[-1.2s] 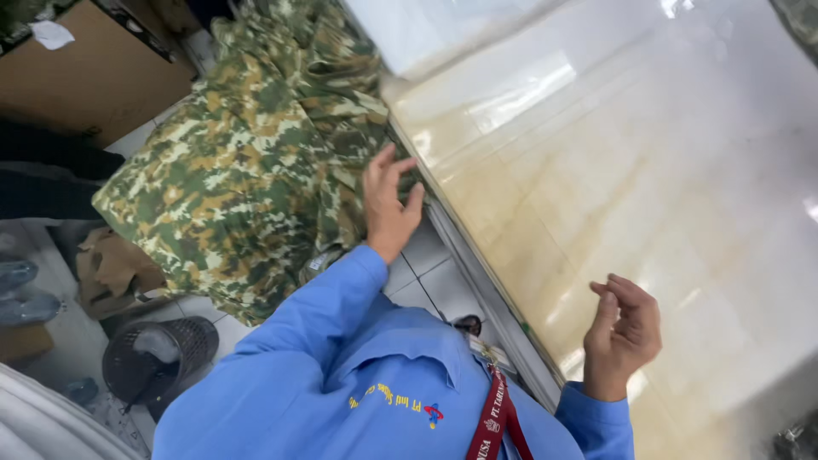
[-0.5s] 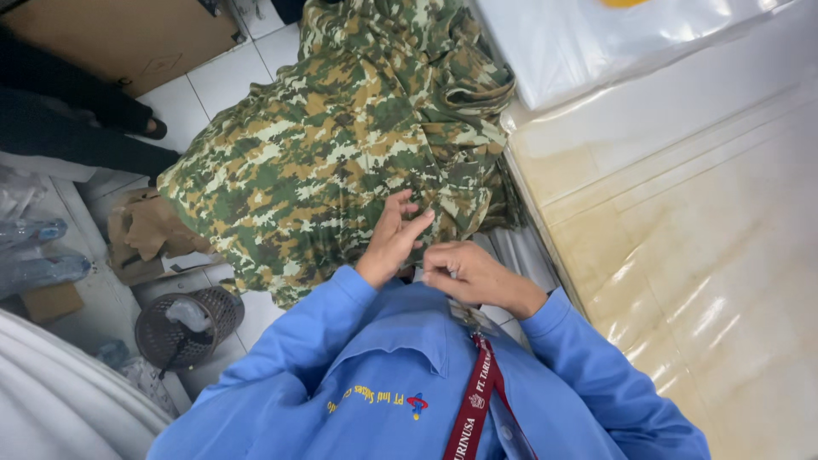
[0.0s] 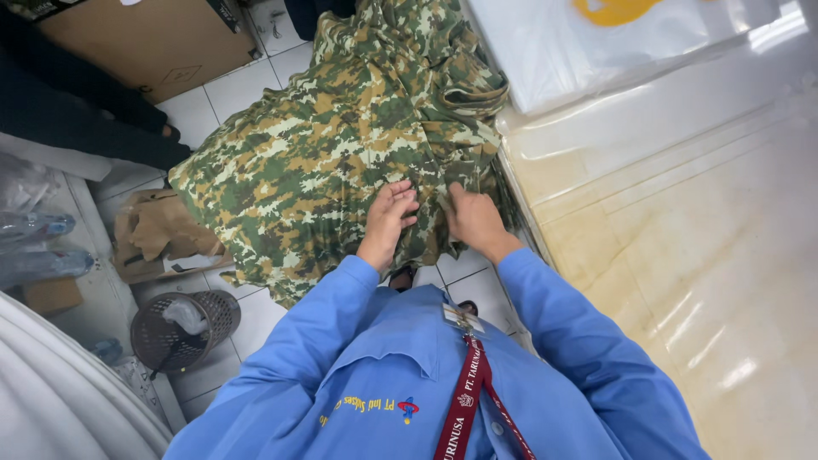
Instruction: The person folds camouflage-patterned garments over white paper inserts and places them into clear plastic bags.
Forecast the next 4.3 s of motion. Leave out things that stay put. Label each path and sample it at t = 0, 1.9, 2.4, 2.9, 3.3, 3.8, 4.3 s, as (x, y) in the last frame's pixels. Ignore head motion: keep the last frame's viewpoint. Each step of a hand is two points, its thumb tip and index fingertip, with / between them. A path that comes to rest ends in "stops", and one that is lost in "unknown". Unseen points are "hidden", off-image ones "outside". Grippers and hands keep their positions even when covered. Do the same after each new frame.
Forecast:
camouflage T-shirt: (332, 172) outside outside (774, 312) (667, 310) (648, 317) (673, 317)
right hand: (453, 217)/(455, 211) outside unknown

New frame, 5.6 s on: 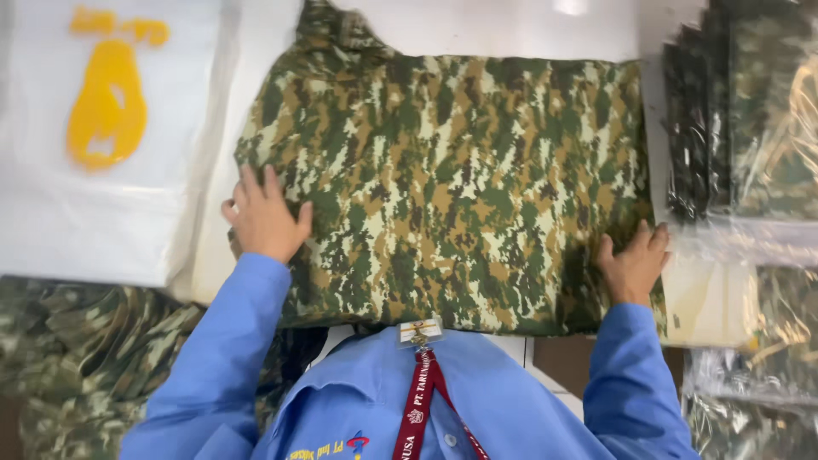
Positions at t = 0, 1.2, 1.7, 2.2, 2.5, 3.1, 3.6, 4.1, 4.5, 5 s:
white paper insert: hidden outside outside (644, 141) (519, 217) (474, 217) (512, 167) (384, 174) (383, 174) (361, 186)
left hand: (314, 210)/(271, 172) (335, 152)/(290, 122) (333, 156)/(288, 126) (389, 200)/(401, 170) (401, 230)/(404, 207) (393, 276)/(381, 237) (304, 304)/(290, 275) (270, 316)/(204, 303) (277, 318)/(209, 302) (260, 299)/(219, 274)
right hand: (604, 242)/(642, 222) outside outside (781, 284)/(765, 269) (627, 260)/(625, 268) (586, 294)/(562, 276) (573, 248)/(589, 224) (453, 161)/(457, 146) (451, 165)/(453, 147) (447, 164)/(450, 147)

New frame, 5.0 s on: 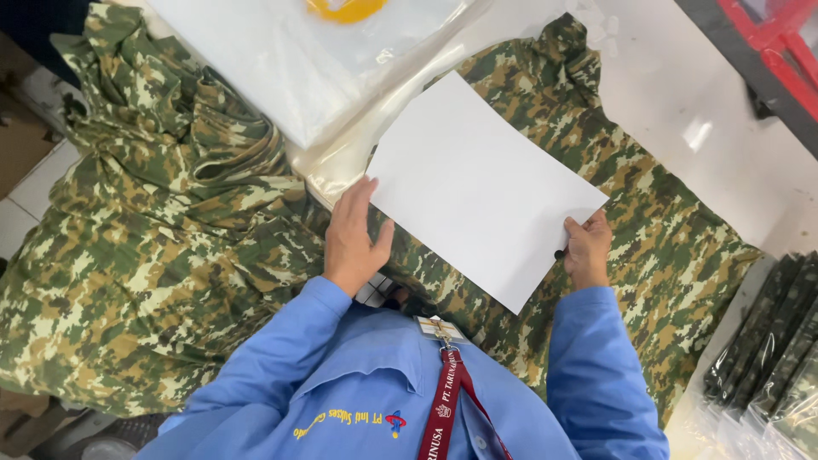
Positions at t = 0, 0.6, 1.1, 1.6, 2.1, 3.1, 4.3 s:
camouflage T-shirt: (613, 192) (613, 192) (661, 194) (621, 238) (585, 267) (564, 282) (550, 297)
white paper insert: (483, 189) (473, 199) (410, 123) stops
left hand: (387, 227)/(375, 183) (481, 168)/(468, 139) (485, 161)/(470, 132) (464, 141)/(465, 123) (472, 171)/(477, 174) (459, 188)/(462, 190) (398, 228)/(372, 181)
right hand: (570, 225)/(583, 214) (617, 183)/(631, 177) (566, 73)/(582, 74) (504, 237)/(504, 217) (735, 261)/(738, 247) (691, 310)/(730, 320) (626, 439)/outside

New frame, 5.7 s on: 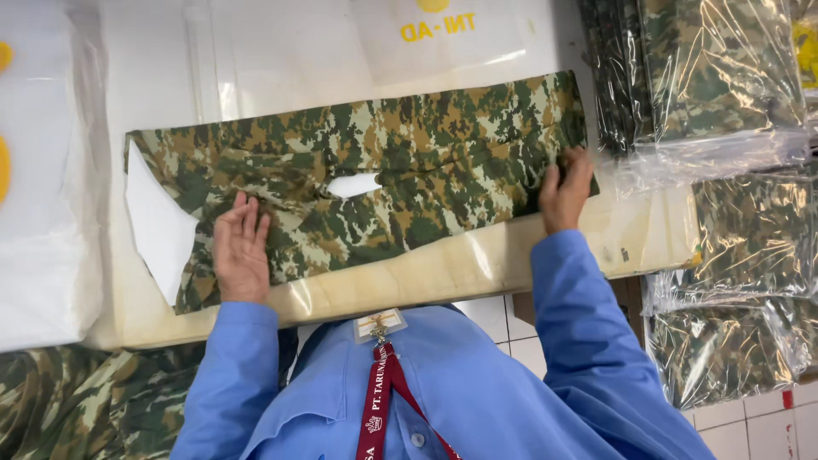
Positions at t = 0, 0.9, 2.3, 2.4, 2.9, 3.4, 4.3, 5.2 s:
camouflage T-shirt: (377, 172) (375, 175) (348, 169) (350, 169) (358, 165) (324, 162) (310, 179) (319, 176)
small clear plastic clip: hidden hidden hidden hidden hidden (216, 6) (173, 164) hidden
left hand: (226, 225)/(247, 215) (227, 239)/(173, 182) (184, 228)/(184, 221) (191, 229)/(197, 222) (187, 228)/(186, 224) (169, 226)/(146, 214) (175, 233)/(119, 212) (173, 237)/(106, 214)
right hand: (557, 169)/(570, 156) (240, 178)/(217, 158) (203, 216)/(203, 214) (194, 213)/(199, 211) (178, 210)/(177, 206) (215, 18)/(206, 10) (178, 172)/(149, 153) (150, 211)/(151, 220)

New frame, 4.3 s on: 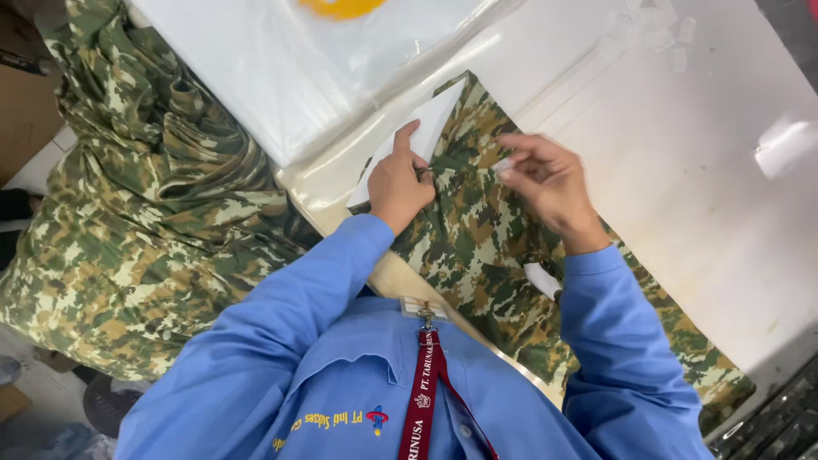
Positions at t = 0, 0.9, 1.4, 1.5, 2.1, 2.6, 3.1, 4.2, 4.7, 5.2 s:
camouflage T-shirt: (537, 256) (542, 259) (536, 267) (529, 275) (559, 298) (559, 298) (540, 297) (526, 265) (498, 211) (515, 249)
small clear plastic clip: (502, 166) hidden hidden hidden (439, 180) (439, 180) (439, 180) hidden hidden hidden
left hand: (427, 187)/(416, 132) (422, 188)/(411, 127) (420, 186)/(414, 123) (420, 185)/(416, 123) (419, 198)/(417, 144) (499, 290)/(522, 252) (528, 325)/(567, 317) (401, 148)/(422, 155) (407, 151)/(413, 144) (417, 249)/(412, 233)
right hand: (501, 178)/(506, 148) (435, 158)/(426, 163) (444, 170)/(434, 177) (446, 172)/(432, 179) (512, 274)/(521, 249) (657, 427)/(696, 439) (648, 422)/(668, 442) (571, 270)/(674, 215) (431, 197)/(460, 150) (599, 283)/(635, 269)

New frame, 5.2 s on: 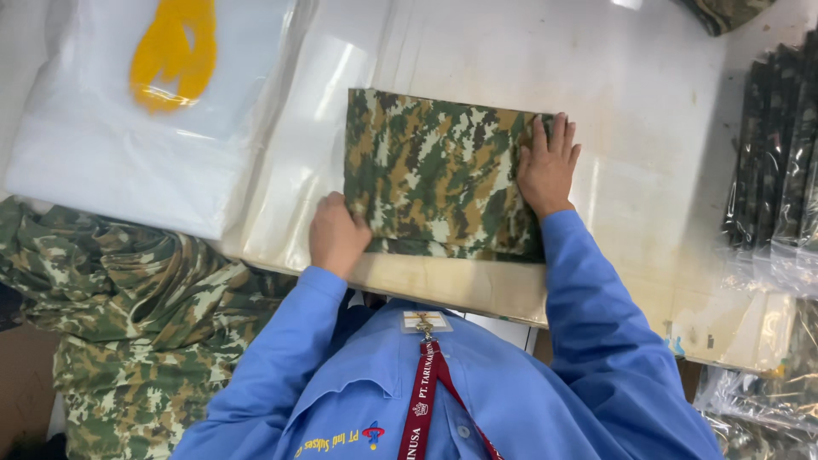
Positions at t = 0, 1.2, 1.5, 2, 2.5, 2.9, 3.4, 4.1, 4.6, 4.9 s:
camouflage T-shirt: (447, 176) (549, 185) (549, 194) (557, 200) (560, 197) (564, 190) stops
left hand: (365, 225)/(354, 217) (494, 236)/(475, 231) (482, 247)/(470, 256) (481, 256)/(475, 231) (487, 267)/(495, 212) (482, 265)/(508, 210) (504, 269)/(517, 252) (508, 253)/(523, 249) (510, 265)/(523, 258) (558, 274)/(578, 260)
right hand: (526, 153)/(542, 123) (588, 255)/(591, 263) (603, 266)/(608, 269) (597, 280)/(619, 270) (514, 274)/(518, 253) (529, 255)/(526, 258) (595, 291)/(610, 271) (592, 293)/(590, 265) (600, 298)/(592, 295) (604, 296)/(603, 288)

